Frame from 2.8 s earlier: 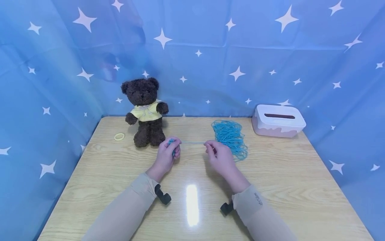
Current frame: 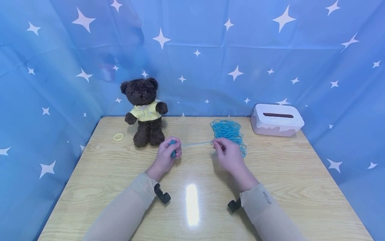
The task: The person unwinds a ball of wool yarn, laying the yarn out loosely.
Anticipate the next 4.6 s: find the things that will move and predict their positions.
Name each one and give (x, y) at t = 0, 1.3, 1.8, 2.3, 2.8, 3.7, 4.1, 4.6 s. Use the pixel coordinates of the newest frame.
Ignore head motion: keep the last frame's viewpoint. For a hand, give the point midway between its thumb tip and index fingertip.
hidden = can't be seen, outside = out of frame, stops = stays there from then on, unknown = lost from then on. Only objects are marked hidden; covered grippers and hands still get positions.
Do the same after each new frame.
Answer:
right hand: (218, 143) (247, 147) (202, 146) (196, 151) (222, 144) (254, 147) (253, 149) (213, 147)

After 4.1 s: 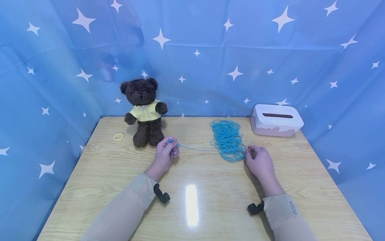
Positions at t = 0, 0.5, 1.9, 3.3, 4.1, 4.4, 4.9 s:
right hand: (252, 149) (213, 147) (225, 148) (243, 149) (199, 150) (198, 156) (204, 155)

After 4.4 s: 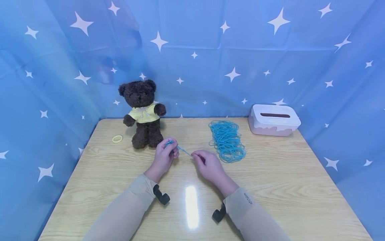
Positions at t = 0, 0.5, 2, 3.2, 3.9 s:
right hand: (197, 156) (203, 156) (248, 148) (189, 152) (186, 150)

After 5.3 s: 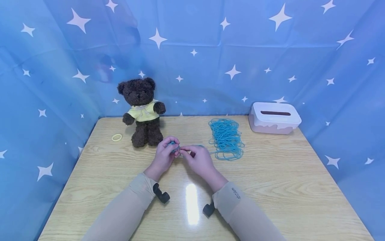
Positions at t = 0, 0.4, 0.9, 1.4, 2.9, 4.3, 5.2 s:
right hand: (185, 150) (186, 150) (185, 150) (196, 144) (242, 142) (218, 142) (244, 145)

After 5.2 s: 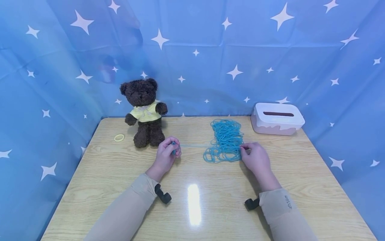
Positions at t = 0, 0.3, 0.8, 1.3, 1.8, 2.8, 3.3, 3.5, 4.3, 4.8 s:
right hand: (247, 146) (227, 143) (192, 147) (199, 147) (225, 142) (249, 145) (203, 146) (193, 148) (223, 141) (245, 142)

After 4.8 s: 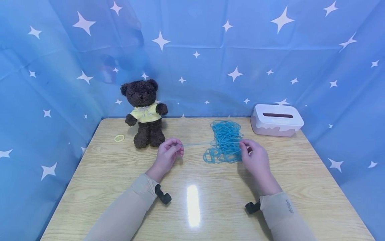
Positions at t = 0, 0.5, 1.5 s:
right hand: (245, 143) (236, 145) (216, 145)

